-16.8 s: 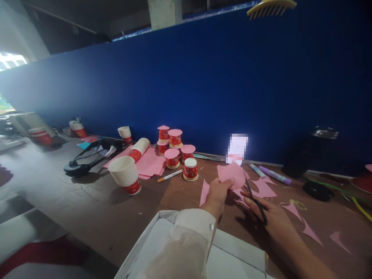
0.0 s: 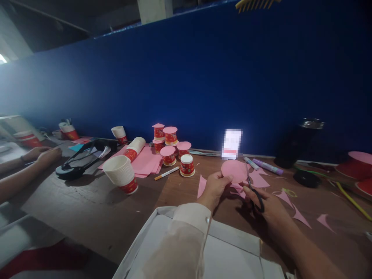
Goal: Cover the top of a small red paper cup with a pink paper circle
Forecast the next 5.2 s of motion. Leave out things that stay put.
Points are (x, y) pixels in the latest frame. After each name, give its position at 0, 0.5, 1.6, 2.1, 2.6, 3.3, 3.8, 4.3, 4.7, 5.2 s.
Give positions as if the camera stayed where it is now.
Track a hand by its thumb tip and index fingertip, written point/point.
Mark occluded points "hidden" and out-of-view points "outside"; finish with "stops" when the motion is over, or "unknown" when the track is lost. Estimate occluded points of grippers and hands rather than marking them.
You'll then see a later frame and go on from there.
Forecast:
right hand: (245, 191)/(239, 187) (242, 189)/(239, 189) (241, 199)/(239, 190) unknown

